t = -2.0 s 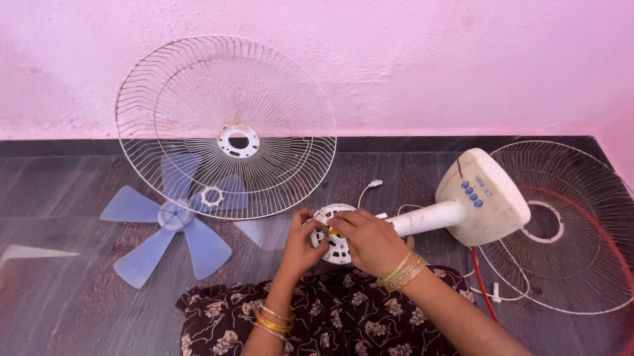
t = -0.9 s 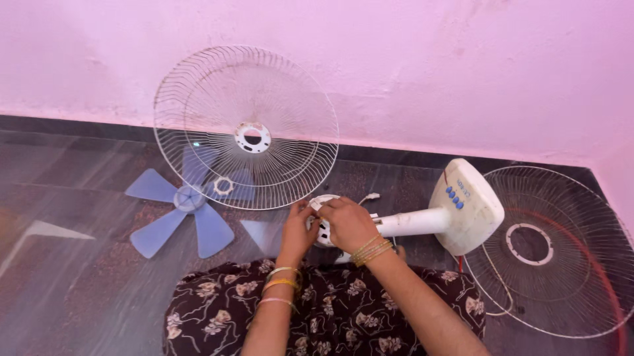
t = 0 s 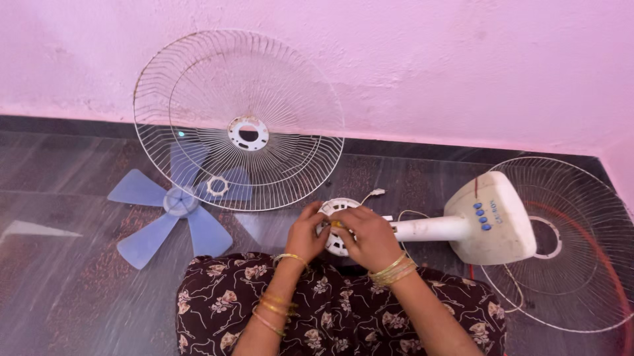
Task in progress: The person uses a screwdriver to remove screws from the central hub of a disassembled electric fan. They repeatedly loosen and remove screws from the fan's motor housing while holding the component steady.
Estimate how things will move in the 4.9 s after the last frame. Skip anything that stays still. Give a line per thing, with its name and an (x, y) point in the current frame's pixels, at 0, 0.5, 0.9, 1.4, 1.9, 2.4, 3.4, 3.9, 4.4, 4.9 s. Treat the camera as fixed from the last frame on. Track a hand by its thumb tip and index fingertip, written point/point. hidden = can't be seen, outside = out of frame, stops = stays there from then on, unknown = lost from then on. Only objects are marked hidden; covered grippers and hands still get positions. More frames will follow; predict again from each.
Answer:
right hand: (335, 229)/(333, 218) (338, 222)/(338, 210) (338, 223)/(337, 211) (340, 220)/(339, 206) (340, 219)/(339, 206) (338, 217)/(337, 205) (339, 216)/(336, 204) (339, 217)/(335, 204) (344, 223)/(323, 209) (343, 224)/(328, 211)

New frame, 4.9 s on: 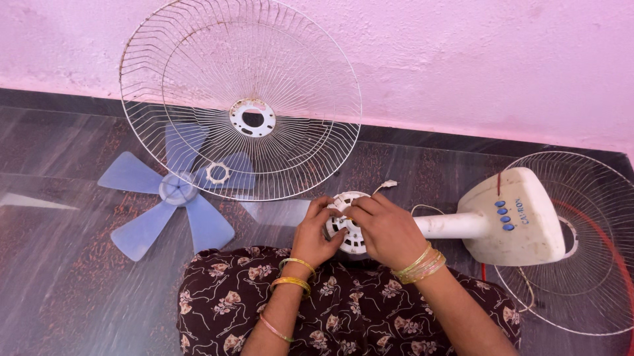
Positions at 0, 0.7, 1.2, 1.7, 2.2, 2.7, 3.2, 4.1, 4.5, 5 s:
yellow-handled screwdriver: hidden hidden hidden (357, 222) (397, 226) hidden hidden hidden hidden hidden
right hand: (364, 227)/(347, 213) (366, 227)/(339, 214) (362, 227)/(337, 222) (368, 226)/(348, 221) (396, 203)/(379, 190) (365, 224)/(358, 217) stops

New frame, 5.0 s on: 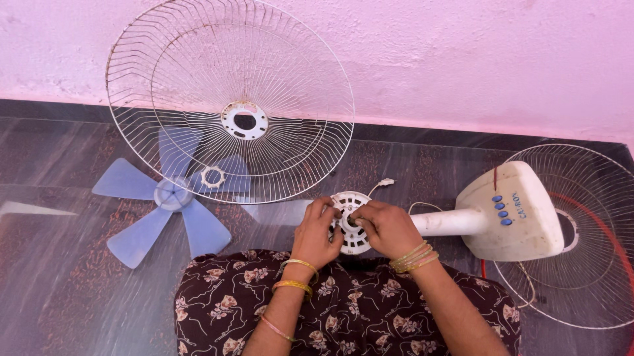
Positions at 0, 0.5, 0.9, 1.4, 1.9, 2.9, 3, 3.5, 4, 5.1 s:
small metal screw: (337, 219) (338, 218) (326, 213) (324, 214) (326, 214) hidden hidden hidden hidden hidden
left hand: (338, 231)/(337, 217) (340, 226)/(336, 219) (329, 213)/(329, 211) (322, 212)/(325, 209) (323, 212)/(326, 209) (339, 237)/(328, 204) (349, 247)/(331, 203) (355, 251)/(333, 201) (360, 256)/(334, 199) (361, 255)/(334, 197)
right hand: (361, 222)/(354, 217) (361, 221)/(354, 217) (361, 222)/(355, 219) (345, 220)/(341, 207) (333, 218)/(332, 210) (337, 218)/(339, 211) (338, 217)/(340, 211) (337, 217)/(338, 210) (398, 175)/(400, 173) (411, 167)/(410, 164)

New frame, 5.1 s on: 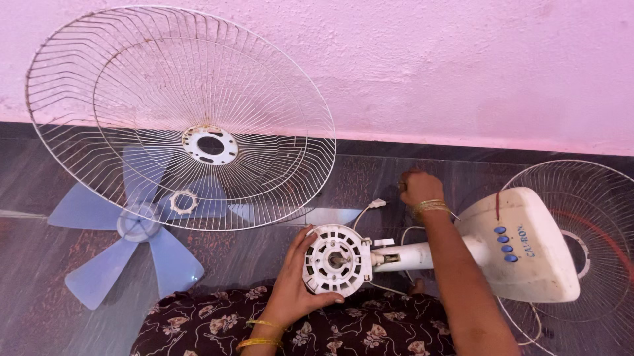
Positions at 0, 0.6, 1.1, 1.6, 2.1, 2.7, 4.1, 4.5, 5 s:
yellow-handled screwdriver: hidden hidden hidden (421, 167) (374, 233) (368, 256) (353, 288) stops
white fan body with motor housing and base: (438, 254) (438, 253) (438, 253) (437, 255) (445, 263) (441, 266) (436, 266) stops
right hand: (404, 187)/(403, 184) (401, 192)/(403, 186) (401, 194)/(402, 186) (419, 169)/(407, 154) (376, 214)/(376, 205) (387, 255)/(383, 242) (362, 292)/(364, 279) (359, 290)/(363, 280) (344, 291)/(353, 280)

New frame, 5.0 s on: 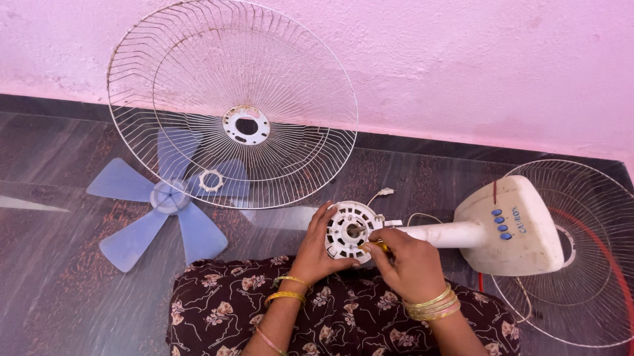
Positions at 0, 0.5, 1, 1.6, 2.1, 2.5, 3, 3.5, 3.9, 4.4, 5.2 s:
right hand: (367, 246)/(373, 239) (365, 249)/(372, 244) (371, 258)/(369, 251) (376, 260)/(368, 247) (370, 252)/(368, 247) (378, 256)/(374, 250) (374, 249)/(382, 246) (377, 255)/(377, 251) (373, 257)/(370, 253) (377, 257)/(378, 255) (371, 262)/(380, 255)

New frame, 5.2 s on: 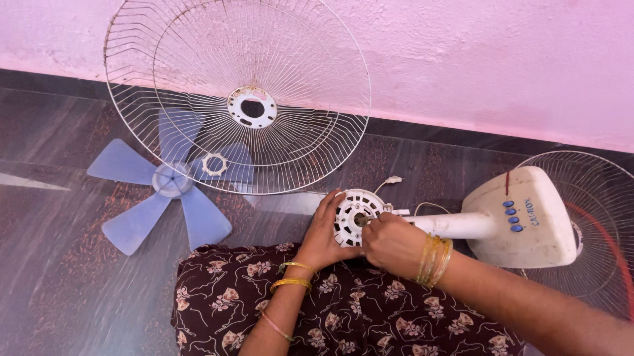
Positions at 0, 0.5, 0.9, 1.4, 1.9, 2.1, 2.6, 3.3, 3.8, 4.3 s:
yellow-handled screwdriver: hidden (377, 236) (384, 233) (392, 229) (400, 225) (406, 225) (367, 215) (368, 215) (375, 206) (360, 200)
right hand: (377, 252)/(387, 245) (379, 241)/(367, 233) (380, 247)/(379, 242) (382, 241)/(368, 226) (390, 234)/(393, 230) (393, 233)/(393, 223) (354, 231)/(364, 206) (360, 229)/(366, 209) (387, 217)/(372, 201) (370, 208)/(361, 199)

